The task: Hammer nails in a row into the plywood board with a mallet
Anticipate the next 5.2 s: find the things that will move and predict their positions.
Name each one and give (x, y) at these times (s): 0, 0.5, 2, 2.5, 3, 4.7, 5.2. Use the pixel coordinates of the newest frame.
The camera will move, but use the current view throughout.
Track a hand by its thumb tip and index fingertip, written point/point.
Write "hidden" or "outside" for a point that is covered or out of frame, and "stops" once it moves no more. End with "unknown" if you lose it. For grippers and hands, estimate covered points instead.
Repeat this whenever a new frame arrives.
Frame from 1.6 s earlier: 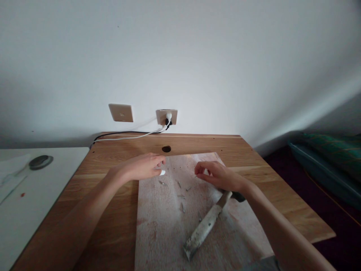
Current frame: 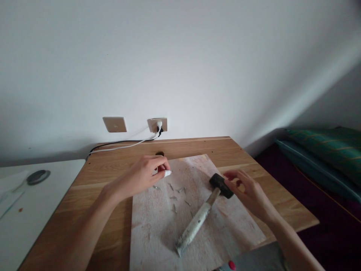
plywood board: (185, 212) (185, 212) (98, 223) (96, 224) (104, 222) (172, 213) (172, 213)
rubber mallet: (206, 206) (206, 206) (206, 206) (206, 206) (206, 206) (223, 219) hidden
left hand: (167, 171)/(168, 174) (166, 251)/(174, 223) (24, 235)/(26, 230) unknown
right hand: (227, 179)/(224, 177) (240, 210)/(237, 203) (161, 257)/(153, 234) (156, 244)/(151, 229) (160, 235)/(158, 229) (223, 224)/(217, 209) unknown

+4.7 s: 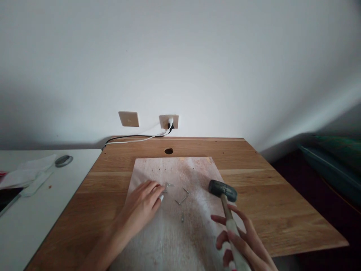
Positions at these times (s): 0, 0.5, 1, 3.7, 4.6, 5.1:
rubber mallet: (230, 221) hidden hidden hidden (251, 180) (238, 179)
left hand: (156, 196)/(164, 194) (157, 194)/(162, 198) (160, 196)/(169, 199) (202, 168)/(206, 169) (200, 168)/(206, 162) (200, 168)/(207, 162)

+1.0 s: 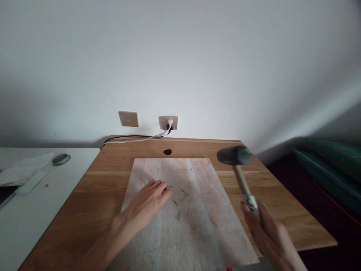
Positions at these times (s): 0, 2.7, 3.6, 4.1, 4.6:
rubber mallet: hidden hidden (248, 181) (235, 180) (226, 184)
left hand: (159, 196)/(168, 199) (200, 169)/(204, 170) (199, 169)/(205, 163) stops

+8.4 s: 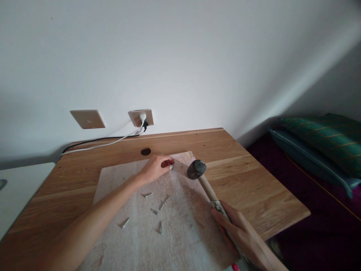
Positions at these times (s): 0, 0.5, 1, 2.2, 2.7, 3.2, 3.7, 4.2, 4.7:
rubber mallet: (215, 204) (216, 203) (199, 191) (208, 206) (207, 207) (208, 207) (193, 192) (190, 192) (192, 199)
steel nail: (166, 199) (166, 199) (166, 199) hidden (164, 166) stops
left hand: (169, 167)/(173, 166) (169, 167)/(174, 168) (168, 169)/(176, 157) (169, 202)/(170, 199) (163, 172)/(166, 172) (161, 171)/(165, 171) (160, 171)/(168, 161) (158, 172)/(167, 160) (155, 175)/(161, 166)
right hand: (211, 208)/(218, 224) (210, 207)/(215, 222) (193, 195)/(203, 209) (203, 212)/(210, 225) (201, 212)/(208, 226) (202, 212)/(208, 227) (187, 198)/(196, 211) (184, 196)/(194, 209) (186, 204)/(195, 218)

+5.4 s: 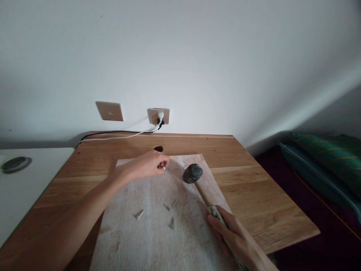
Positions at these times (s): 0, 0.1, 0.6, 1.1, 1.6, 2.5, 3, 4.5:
rubber mallet: (212, 209) (212, 209) (212, 209) (203, 196) (194, 192) (199, 197) (210, 210) (209, 210)
steel nail: (174, 203) (174, 203) (174, 203) (174, 203) (174, 203) (174, 203) hidden (161, 166)
left hand: (159, 169)/(164, 172) (161, 167)/(166, 171) (164, 167)/(169, 172) (164, 169)/(172, 165) (165, 168)/(173, 160) (165, 169)/(170, 161) (178, 212)/(185, 215) (157, 169)/(161, 171)
right hand: (207, 214)/(211, 230) (206, 215)/(212, 230) (207, 214)/(212, 230) (198, 200)/(204, 215) (189, 195)/(197, 208) (194, 201)/(200, 216) (204, 214)/(208, 230) (204, 213)/(212, 233)

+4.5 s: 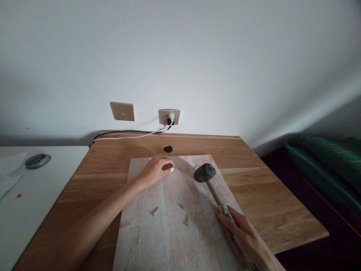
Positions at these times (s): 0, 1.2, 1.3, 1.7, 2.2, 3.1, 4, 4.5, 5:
rubber mallet: (222, 209) (197, 195) (197, 195) (198, 195) (214, 213) (214, 213) (191, 193) (190, 193) (201, 201)
steel nail: (180, 205) (180, 205) (180, 205) (180, 205) (174, 189) (166, 166) stops
left hand: (169, 168)/(173, 170) (166, 169)/(176, 159) (166, 169)/(176, 160) (166, 169)/(176, 160) (182, 211)/(187, 214) (161, 169)/(165, 170) (160, 171)/(169, 160) (159, 170)/(168, 162) (164, 174)/(167, 167)
right hand: (218, 211)/(225, 231) (192, 198)/(201, 212) (191, 199)/(200, 213) (192, 200)/(201, 214) (209, 219)/(215, 231) (208, 217)/(214, 233) (186, 197)/(194, 211) (185, 198)/(193, 210) (195, 207)/(203, 221)

